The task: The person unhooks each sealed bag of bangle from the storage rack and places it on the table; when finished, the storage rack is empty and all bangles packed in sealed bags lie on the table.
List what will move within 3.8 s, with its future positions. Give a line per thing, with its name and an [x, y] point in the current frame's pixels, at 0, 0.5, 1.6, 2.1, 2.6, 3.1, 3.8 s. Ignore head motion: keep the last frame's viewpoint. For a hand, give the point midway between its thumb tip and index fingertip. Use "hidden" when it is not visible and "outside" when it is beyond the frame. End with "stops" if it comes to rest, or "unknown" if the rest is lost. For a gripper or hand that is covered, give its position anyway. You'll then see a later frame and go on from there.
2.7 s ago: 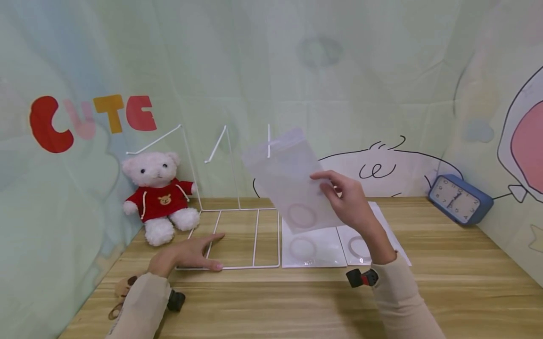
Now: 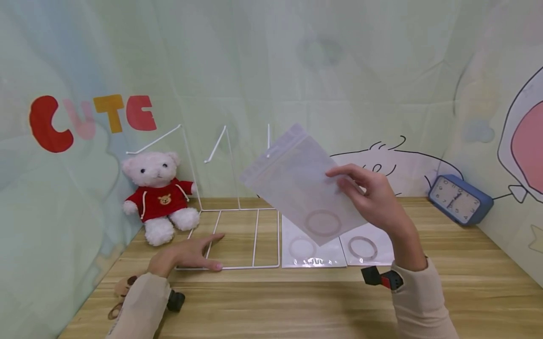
sealed plastic bag with pink bangle: [305, 185] [309, 184] [383, 174] [409, 176] [420, 191] [435, 206] [436, 216]
right hand: [322, 180] [329, 180] [399, 168] [422, 169] [425, 180] [434, 192] [440, 201]

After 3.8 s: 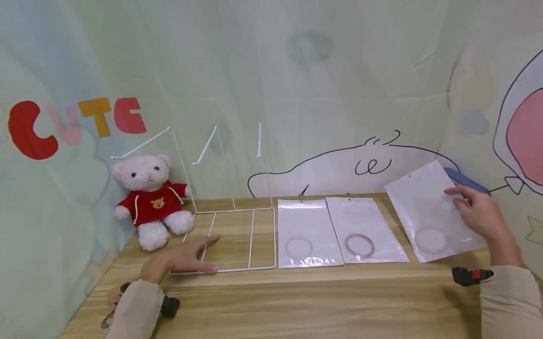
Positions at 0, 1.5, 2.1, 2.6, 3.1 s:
sealed plastic bag with pink bangle: [434, 212] [422, 227] stops
right hand: [437, 196] [425, 221] [417, 225] [410, 221] unknown

